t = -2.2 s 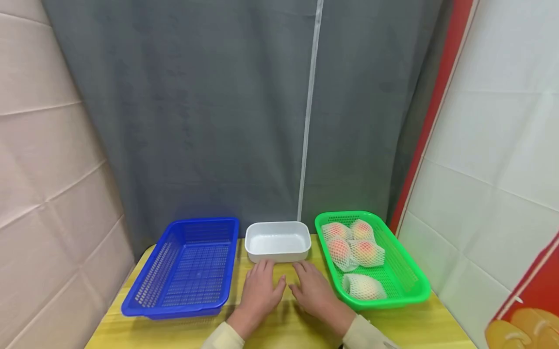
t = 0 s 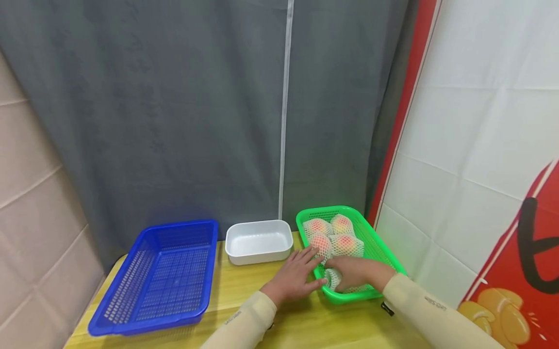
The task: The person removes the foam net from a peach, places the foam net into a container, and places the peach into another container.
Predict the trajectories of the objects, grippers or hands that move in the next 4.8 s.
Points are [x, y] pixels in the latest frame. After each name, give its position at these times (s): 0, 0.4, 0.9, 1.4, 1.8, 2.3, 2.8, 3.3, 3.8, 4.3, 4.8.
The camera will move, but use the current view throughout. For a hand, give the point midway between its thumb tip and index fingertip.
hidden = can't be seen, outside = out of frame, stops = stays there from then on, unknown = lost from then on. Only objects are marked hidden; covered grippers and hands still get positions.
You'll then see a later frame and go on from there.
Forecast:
pale yellow-pink peach: [348, 281] [344, 281] [341, 281] [342, 279] [343, 275] [342, 268] [326, 262] [297, 277] [281, 285] [272, 296] [270, 296]
white foam net: [338, 280] [338, 281] [336, 281] [337, 279] [338, 276] [337, 269] [323, 265] [293, 279] [275, 288] [265, 299] [264, 299]
left hand: [325, 270] [325, 271] [326, 271] [326, 271] [326, 270] [314, 262] [281, 283] [258, 291] [251, 293] stops
right hand: [332, 283] [335, 286] [332, 287] [331, 285] [335, 280] [334, 273] [320, 267] [290, 283] [274, 292] [265, 303] [262, 303]

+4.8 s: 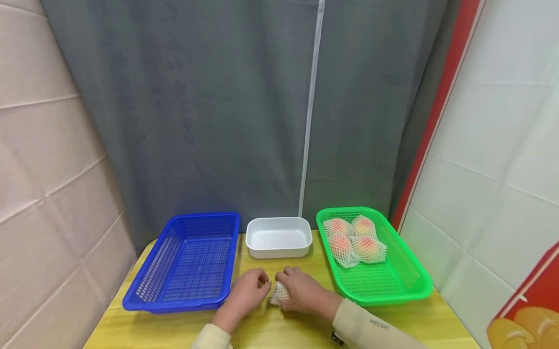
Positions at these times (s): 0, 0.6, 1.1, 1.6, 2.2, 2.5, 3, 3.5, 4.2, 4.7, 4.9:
pale yellow-pink peach: [287, 292] [289, 289] [291, 289] [289, 289] [287, 287] [287, 280] [292, 264] [296, 257] [294, 260] [289, 264] [288, 264]
white foam net: [281, 294] [285, 289] [288, 289] [287, 289] [285, 288] [284, 280] [288, 264] [292, 258] [290, 262] [285, 265] [285, 265]
left hand: [268, 287] [267, 282] [268, 282] [268, 283] [267, 283] [267, 279] [266, 270] [269, 264] [276, 265] stops
right hand: [279, 298] [282, 281] [292, 282] [289, 288] [284, 289] [285, 281] [287, 266] [290, 259] [288, 264] [283, 269] [281, 270]

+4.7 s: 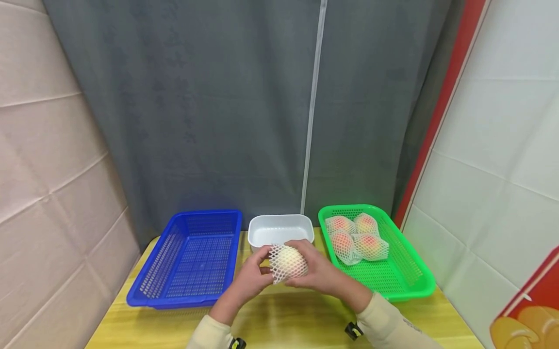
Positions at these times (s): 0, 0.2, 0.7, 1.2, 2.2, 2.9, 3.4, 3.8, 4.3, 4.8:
pale yellow-pink peach: [291, 262] [290, 262] [285, 262] [284, 263] [278, 262] [274, 262] [273, 262] stops
right hand: [285, 267] [283, 268] [278, 269] [277, 270] [282, 268] [288, 267] [290, 269] [292, 270] stops

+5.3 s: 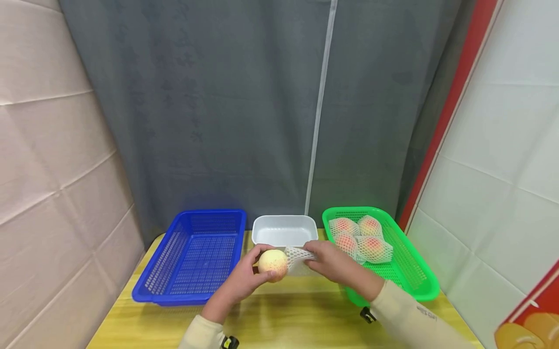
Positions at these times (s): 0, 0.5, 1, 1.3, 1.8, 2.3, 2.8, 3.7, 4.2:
white foam net: [299, 260] [297, 232] [294, 218] [290, 214] [290, 216] [290, 229] [285, 236] stops
right hand: [303, 263] [303, 235] [298, 221] [295, 216] [294, 219] [296, 229] [290, 242] [291, 242] [290, 229]

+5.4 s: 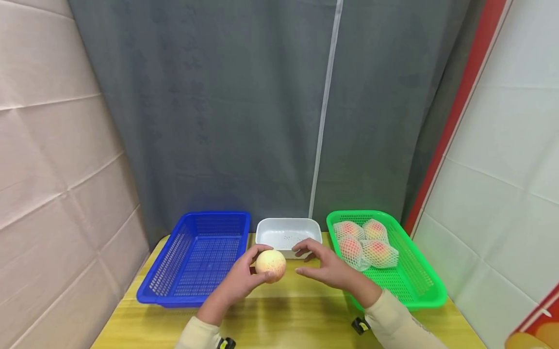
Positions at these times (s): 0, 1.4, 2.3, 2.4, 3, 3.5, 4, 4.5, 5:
pale yellow-pink peach: [271, 266] [217, 235] [207, 227] [206, 226] [202, 225] [204, 234] [203, 237] stops
left hand: [274, 265] [218, 236] [208, 228] [206, 227] [200, 226] [202, 236] [201, 235] [201, 233] [209, 228]
right hand: [294, 264] [297, 281] [297, 294] [297, 294] [297, 296] [297, 297] [297, 300] stops

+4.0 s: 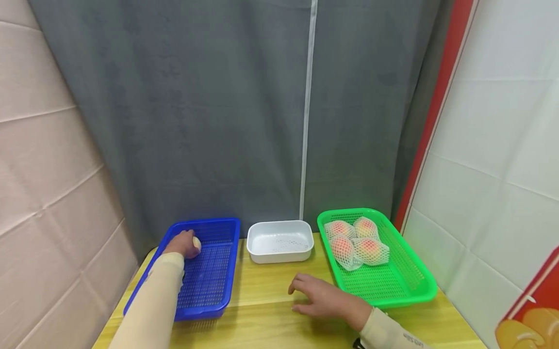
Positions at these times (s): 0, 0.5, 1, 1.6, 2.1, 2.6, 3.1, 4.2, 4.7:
left hand: [191, 244] [191, 243] [198, 237] [221, 234] [261, 262] [277, 284] [280, 288] [323, 282] [345, 287]
right hand: [291, 305] [290, 306] [290, 307] [291, 303] [290, 301] [291, 300] [293, 299] [335, 270] [348, 263]

